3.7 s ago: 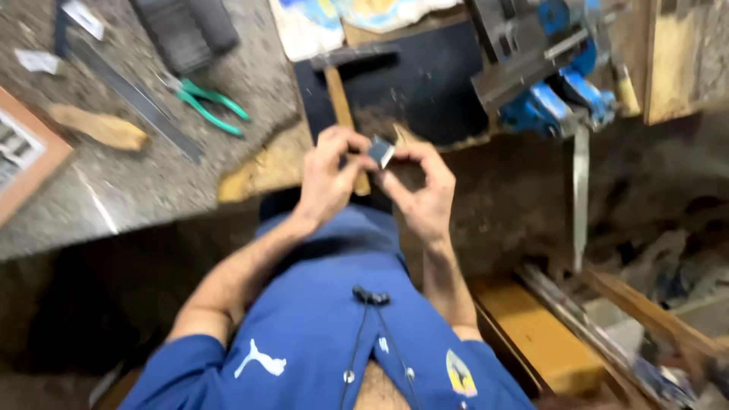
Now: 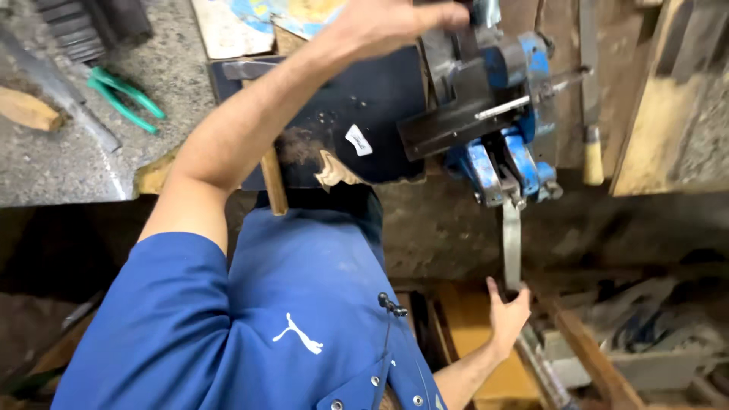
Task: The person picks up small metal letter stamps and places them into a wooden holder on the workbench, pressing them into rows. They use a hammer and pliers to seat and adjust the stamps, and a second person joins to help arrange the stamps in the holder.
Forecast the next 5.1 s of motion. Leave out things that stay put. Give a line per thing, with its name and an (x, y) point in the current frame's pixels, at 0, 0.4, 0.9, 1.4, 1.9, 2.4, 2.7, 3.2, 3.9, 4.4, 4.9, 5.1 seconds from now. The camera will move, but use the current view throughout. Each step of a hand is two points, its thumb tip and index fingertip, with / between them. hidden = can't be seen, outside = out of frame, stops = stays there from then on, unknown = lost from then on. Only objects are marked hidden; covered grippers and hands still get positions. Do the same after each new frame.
bent steel cutting rule: hidden (384, 98) (289, 130) (263, 163) (256, 169) (261, 175) (257, 170) (258, 173) (278, 175) (288, 176) (285, 214) (272, 235)
small wooden block labelled green: (358, 140) (365, 136) (307, 188) (237, 195) (219, 207) (221, 214) (226, 220) (231, 219) (260, 218) (273, 217) (275, 251) (273, 266)
metal lever of the bending machine: (511, 248) (506, 282) stops
left hand: (456, 18)/outside (371, 80)/(408, 49) (269, 152)/(287, 94) (263, 182)/(250, 164) (246, 189)/(270, 164) (245, 192)/(274, 187) (230, 178)/(263, 183) (227, 183)/(257, 192) (245, 182)/(280, 193) (252, 181)/(278, 188) (246, 249)/(280, 223) (238, 276)/(253, 213)
right hand: (491, 279)/(515, 281) (361, 151)/(373, 128) (331, 188)/(365, 141) (283, 185)/(285, 163) (274, 195)/(250, 181) (266, 203)/(254, 189) (260, 202)/(270, 193) (273, 227)/(325, 203) (289, 234)/(358, 210) (294, 232)/(361, 204) (289, 254)/(360, 232) (274, 278)/(344, 247)

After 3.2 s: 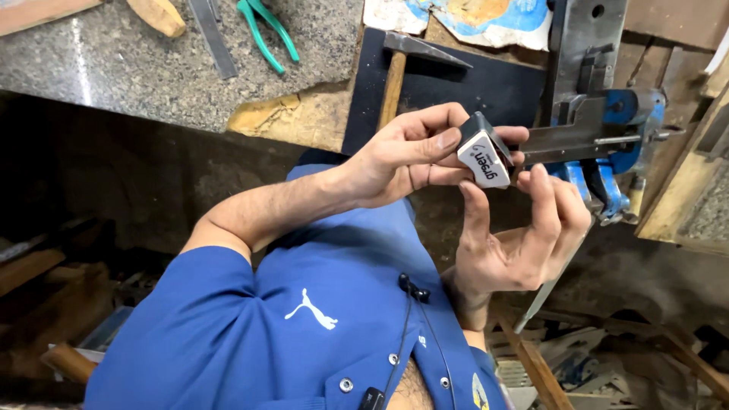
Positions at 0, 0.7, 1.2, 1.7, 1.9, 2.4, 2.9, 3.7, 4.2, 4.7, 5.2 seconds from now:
bent steel cutting rule: (483, 131) (492, 137) (503, 140) (494, 171) (488, 186) (490, 205) (518, 171) (513, 165) (506, 153) (488, 127) (239, 58)
small wooden block labelled green: (484, 161) (497, 167) (511, 168) (513, 197) (506, 209) (503, 229) (522, 195) (518, 187) (522, 172) (503, 140) (339, 90)
left hand: (452, 133)/(461, 148) (463, 136)/(473, 155) (472, 137)/(476, 150) (461, 193)/(468, 180) (456, 214)/(458, 165) (452, 227)/(462, 169) (497, 187)/(488, 155) (497, 183)/(512, 151) (490, 162)/(517, 147) (471, 145)/(475, 133) (214, 56)/(228, 43)
right hand: (464, 183)/(541, 169) (471, 193)/(574, 181) (476, 192)/(569, 177) (492, 206)/(580, 197) (445, 229)/(562, 207) (439, 226)/(569, 237) (490, 206)/(547, 181) (503, 184)/(545, 168) (501, 174)/(544, 159) (481, 148)/(508, 143) (347, 102)/(357, 92)

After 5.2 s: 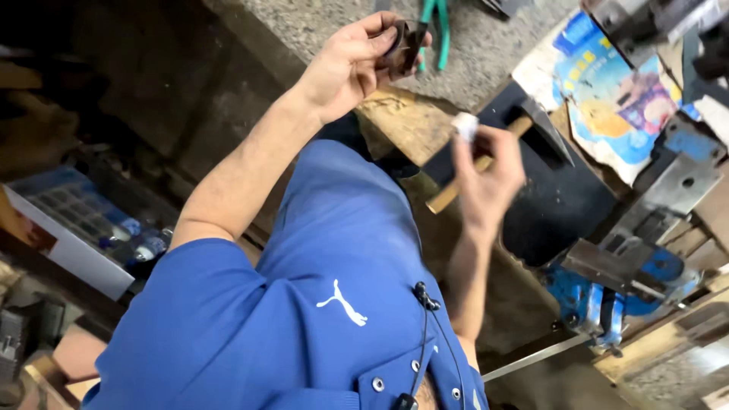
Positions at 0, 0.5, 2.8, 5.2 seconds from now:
bent steel cutting rule: (403, 48) outside outside outside
small wooden block labelled green: (465, 126) (343, 26) stops
left hand: (386, 34)/(401, 30) outside outside outside
right hand: (460, 137)/(474, 134) outside outside outside

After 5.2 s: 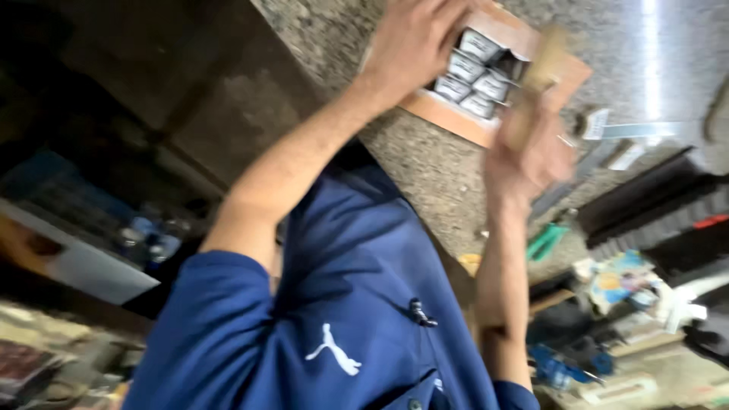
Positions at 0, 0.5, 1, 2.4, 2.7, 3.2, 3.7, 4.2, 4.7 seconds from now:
bent steel cutting rule: (509, 64) (509, 64) (509, 64) (502, 83) (499, 83) (498, 82) (493, 84) (490, 85) (486, 85)
flat wooden mallet: (535, 85) (623, 104) (592, 114) (583, 89) stops
right hand: (515, 104)/(547, 88) (497, 95)/(524, 74) (571, 132)/(603, 121) (507, 109)/(520, 80) (506, 106)/(517, 76) (498, 101)/(514, 75) (499, 101)/(512, 73) (492, 102)/(508, 76) (487, 100)/(505, 74)

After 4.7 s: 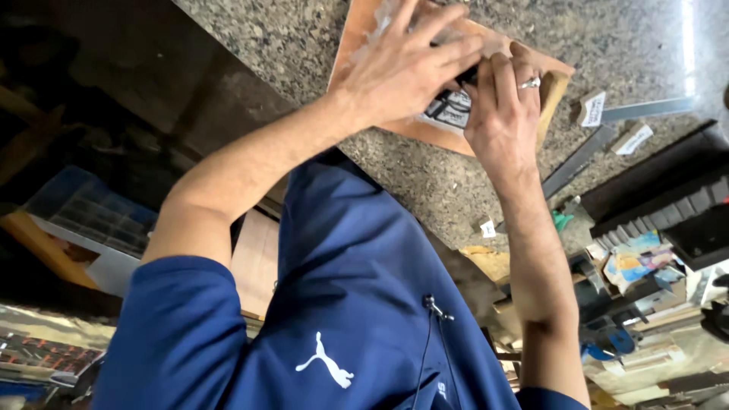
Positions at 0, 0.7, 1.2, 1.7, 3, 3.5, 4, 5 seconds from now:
bent steel cutting rule: (468, 76) (479, 78) (468, 72) (475, 77) hidden (483, 75) (476, 78) (479, 84)
flat wooden mallet: (551, 100) (542, 129) (480, 107) (533, 127) (481, 82) (579, 84) (592, 92) (592, 92)
left hand: (446, 77)/(469, 49) (448, 82)/(466, 48) (449, 86)/(473, 52) (458, 88)/(475, 49) unknown
right hand: (472, 91)/(488, 62) (511, 150)/(562, 143) (465, 145)/(491, 123) (490, 146)/(542, 137) (486, 116)/(506, 84) (532, 95)/(591, 65) (486, 100)/(495, 75) (479, 109)/(500, 74)

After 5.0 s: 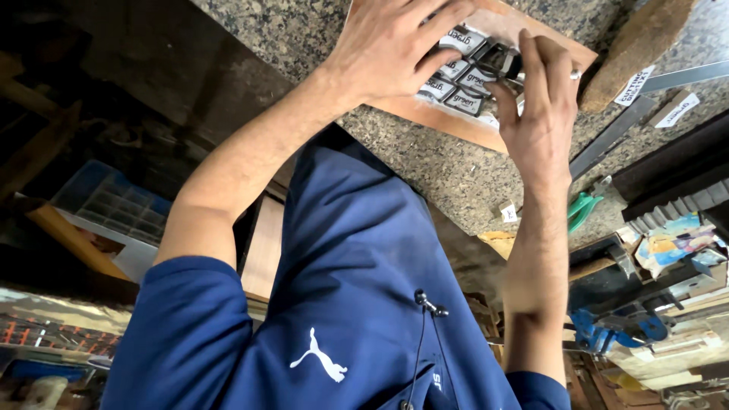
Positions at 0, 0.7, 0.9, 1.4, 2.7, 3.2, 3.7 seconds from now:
bent steel cutting rule: (500, 59) (495, 69) (494, 72) (490, 76) (484, 69) stops
flat wooden mallet: (636, 51) (636, 51) (636, 51) (636, 51) (636, 51) (561, 134) (540, 108)
left hand: (447, 58)/(464, 8) (463, 84)/(484, 45) (468, 87)/(489, 49) (465, 87)/(483, 59) (467, 81)/(486, 47) (467, 72)/(485, 46) (477, 67)/(500, 34)
right hand: (500, 86)/(523, 46) (503, 92)/(517, 66) (504, 92)/(517, 65) (497, 100)/(525, 74) (561, 98)/(626, 89) (510, 139)/(557, 128) (481, 113)/(532, 99)

